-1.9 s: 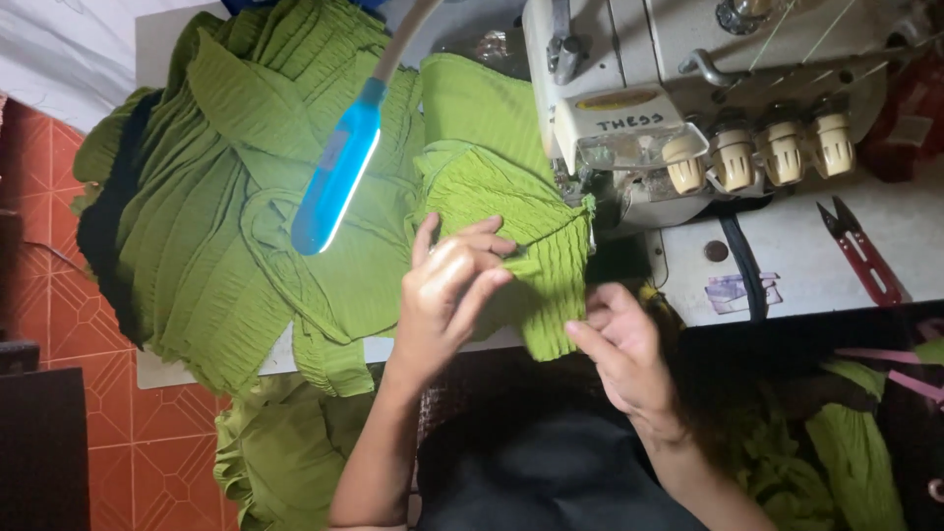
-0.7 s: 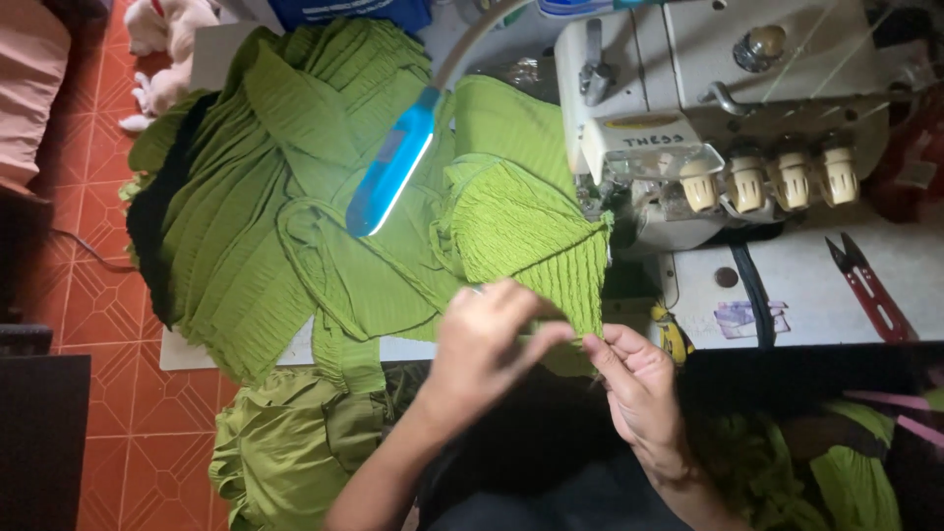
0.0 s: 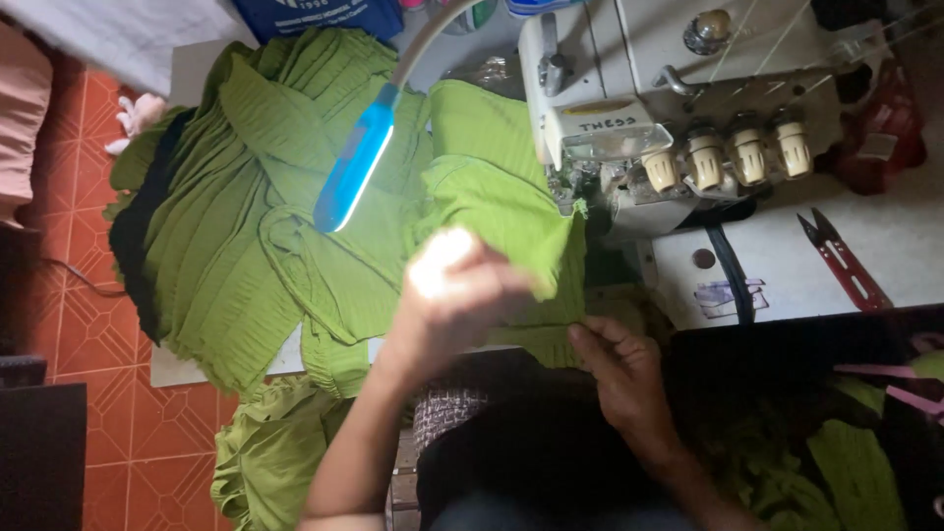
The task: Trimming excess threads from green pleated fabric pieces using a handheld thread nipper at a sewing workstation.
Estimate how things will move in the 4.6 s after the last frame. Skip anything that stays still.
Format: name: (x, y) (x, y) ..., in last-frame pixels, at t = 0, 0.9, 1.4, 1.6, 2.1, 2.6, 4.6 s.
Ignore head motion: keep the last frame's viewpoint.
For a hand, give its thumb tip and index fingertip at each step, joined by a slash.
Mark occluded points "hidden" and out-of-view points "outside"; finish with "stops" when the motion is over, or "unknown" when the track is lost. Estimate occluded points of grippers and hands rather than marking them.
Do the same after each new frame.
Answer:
green pleated garment: (494, 229) (490, 231) (474, 200) (465, 186) (448, 161) (419, 175) (317, 401)
red thread nipper: (844, 263) (844, 263) (844, 263) (844, 263) (844, 263) (821, 259) (832, 257)
thin green fabric strap: (347, 248) (335, 252) (323, 245) (320, 247) (293, 234) (293, 234) (386, 348)
left hand: (520, 279)/(530, 280) (554, 349)/(573, 331) (535, 298)/(556, 287) (537, 271)/(554, 258) (500, 221)/(537, 203) (465, 199)/(505, 142) outside/(214, 442)
right hand: (576, 335)/(567, 327) (563, 350)/(568, 336) (564, 288)/(560, 263) (563, 264)/(556, 244) (667, 253)/(662, 237) (824, 270)/(827, 261) (672, 361)/(613, 380)

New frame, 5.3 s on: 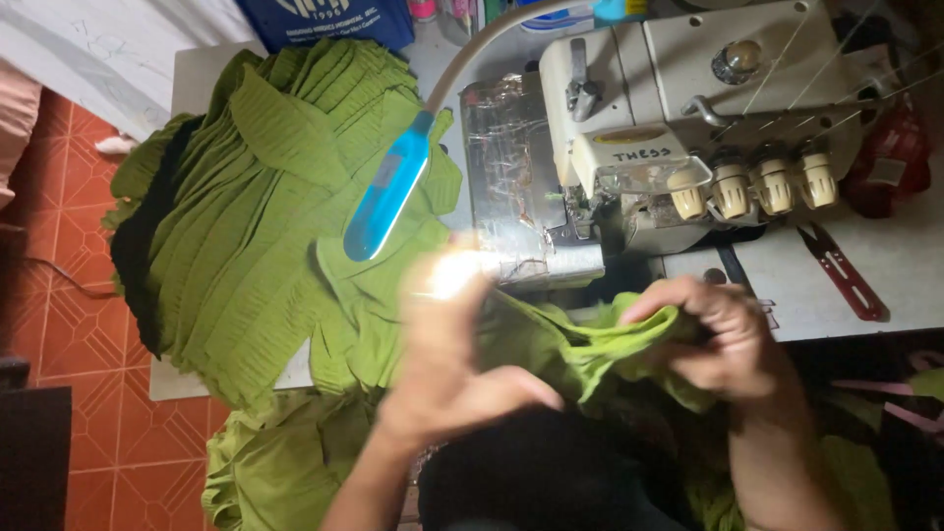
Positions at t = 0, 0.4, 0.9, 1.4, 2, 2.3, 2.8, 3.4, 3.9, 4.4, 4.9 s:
green pleated garment: (516, 347) (526, 298) (482, 274) (499, 283) (527, 288) (534, 290) (497, 301) (492, 309) (509, 300) stops
left hand: (556, 403)/(495, 263) (507, 243)/(495, 206) (483, 257)/(424, 264) (575, 281)/(587, 242) (583, 296)/(581, 266) (548, 297)/(557, 300) (526, 325)/(518, 285) (532, 319)/(527, 302) (565, 261)/(552, 250) (567, 243)/(548, 236) (566, 226)/(562, 209)
right hand: (646, 350)/(635, 331) (667, 330)/(546, 298) (574, 305)/(567, 313) (605, 322)/(582, 308) (618, 301)/(635, 297) (597, 346)/(607, 326) (552, 336)/(547, 322) (567, 357)/(543, 355) (606, 306)/(621, 309) (604, 296)/(614, 308) (598, 309)/(598, 315)

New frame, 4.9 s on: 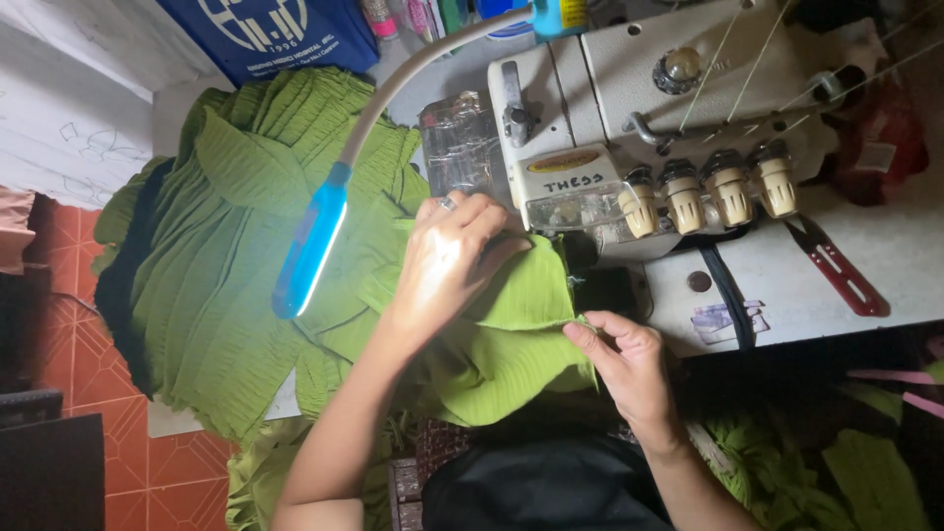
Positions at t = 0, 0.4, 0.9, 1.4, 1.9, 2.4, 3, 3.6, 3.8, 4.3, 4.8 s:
green pleated garment: (479, 324) (468, 327) (457, 319) (455, 315) (471, 320) (474, 321) (460, 301) (473, 277) (477, 266) (469, 253) (465, 265)
left hand: (522, 249)/(513, 233) (527, 252)/(497, 257) (549, 279)/(531, 266) (561, 306)/(561, 251) (517, 212)/(512, 198) (467, 236)/(466, 233) (553, 330)/(554, 301) (514, 291)/(535, 278) (479, 214)/(472, 186) (464, 221)/(485, 184) (517, 371)/(528, 369)
right hand: (567, 326)/(569, 333) (562, 368)/(565, 372) (562, 370)/(557, 363) (563, 365)/(557, 352) (565, 352)/(560, 321) (569, 347)/(562, 322) (575, 346)/(567, 318) (567, 346)/(572, 304) (565, 347)/(583, 299) (545, 363)/(555, 333) (550, 387)/(551, 343)

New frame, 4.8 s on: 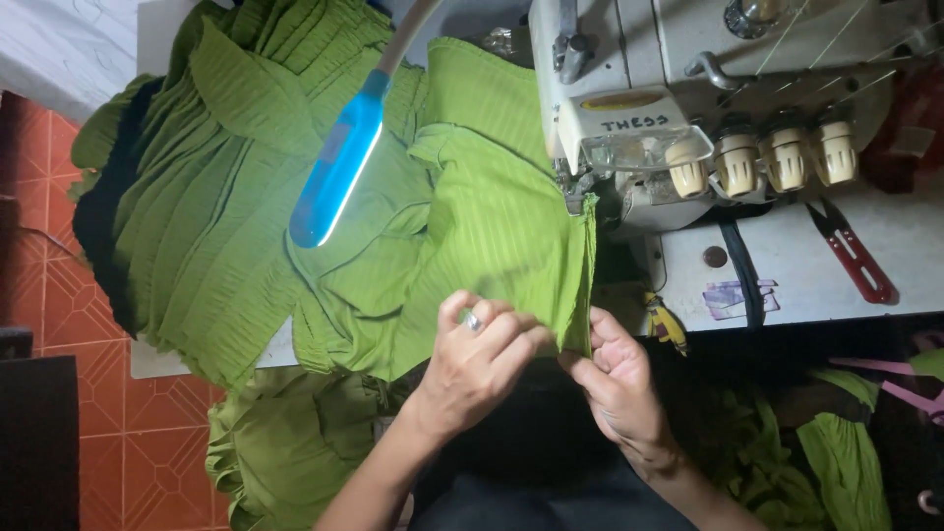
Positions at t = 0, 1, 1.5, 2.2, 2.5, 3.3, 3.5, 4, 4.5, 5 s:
green pleated garment: (479, 221) (480, 182) (474, 207) stops
thin green fabric strap: hidden hidden hidden (747, 436) (707, 414) (396, 256) (375, 219) (349, 219) (350, 219) (352, 228)
beige fabric strip: hidden (699, 411) (595, 390) (706, 489) (706, 489) hidden hidden hidden hidden hidden
left hand: (535, 333)/(544, 332) (444, 159)/(438, 81) (606, 428)/(591, 417) (569, 400)/(555, 399) (624, 433)/(627, 413) (115, 176)/(134, 177) (256, 229)/(289, 152) (562, 320)/(545, 331) (558, 314)/(525, 337) (564, 318)/(546, 352)
right hand: (557, 354)/(561, 310) (710, 411)/(702, 413) (622, 392)/(597, 387) (764, 422)/(780, 443) (722, 417)/(706, 422) (618, 333)/(598, 313) (571, 320)/(560, 316) (644, 287)/(587, 316) (583, 309)/(570, 330) (642, 286)/(606, 281)

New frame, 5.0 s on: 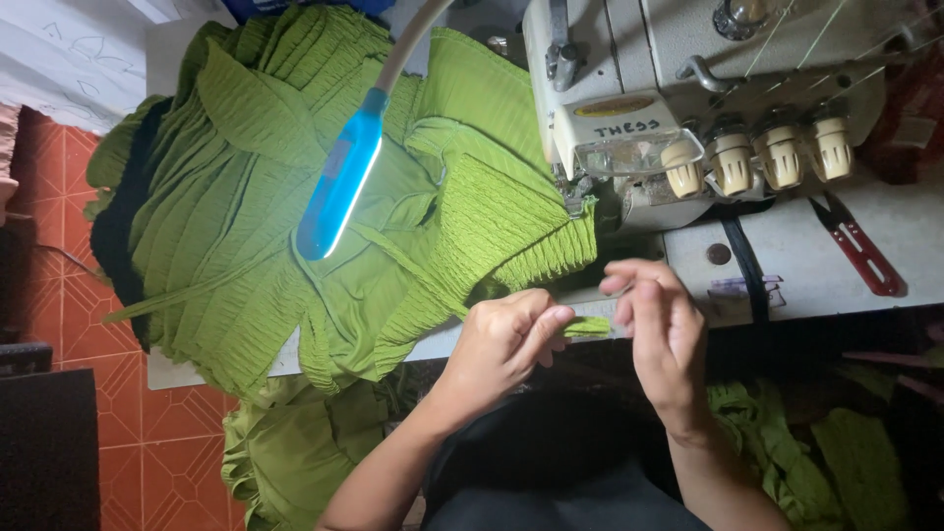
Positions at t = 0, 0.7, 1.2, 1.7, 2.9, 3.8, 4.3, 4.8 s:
green pleated garment: (479, 199) (479, 199) (479, 199) (479, 199) (481, 202) (493, 224) stops
left hand: (570, 311)/(553, 345) (567, 303)/(559, 302) (565, 308)/(550, 328) (541, 289)/(544, 315) (558, 304)/(553, 309) (572, 362)/(561, 364) (570, 344)/(553, 343) (532, 310)/(517, 319)
right hand: (645, 278)/(610, 274) (601, 318)/(576, 311) (596, 300)/(583, 314) (606, 274)/(594, 273) (553, 276)/(587, 277) (566, 370)/(574, 350) (571, 369)/(567, 343) (580, 350)/(580, 351)

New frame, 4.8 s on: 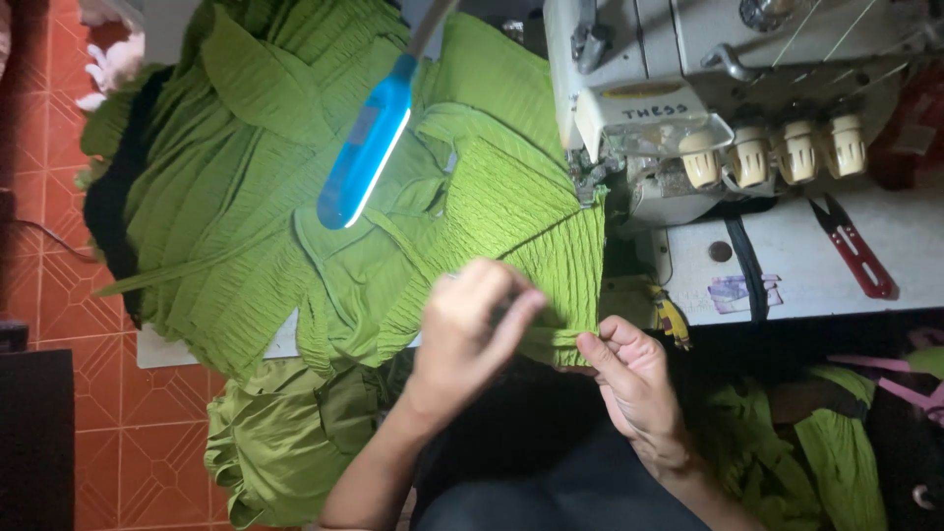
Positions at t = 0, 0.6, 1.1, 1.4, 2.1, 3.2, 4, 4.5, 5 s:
green pleated garment: (501, 207) (505, 216) (516, 214) (512, 215) (508, 187) (461, 147) (410, 206) (403, 212) (398, 245)
red thread nipper: (851, 248) (851, 248) (851, 248) (851, 248) (851, 248) (843, 248) (565, 243) (670, 300) hidden
thin green fabric strap: (369, 217) (305, 231) (361, 212) (361, 218) (360, 223) (285, 237) (285, 237) (285, 237) (296, 319)
left hand: (542, 294)/(525, 303) (517, 217)/(511, 216) (594, 361)/(594, 361) (588, 374)/(584, 374) (562, 316)/(590, 297) (511, 185)/(546, 135) (507, 234)/(495, 185) (450, 239)/(457, 180) (385, 343)/(386, 354)
right hand: (582, 339)/(581, 341) (584, 338)/(585, 344) (595, 337)/(597, 345) (585, 342)/(587, 344) (585, 292)/(578, 280) (836, 256)/(845, 246) (575, 226)/(585, 216) (659, 294)/(676, 276) unknown

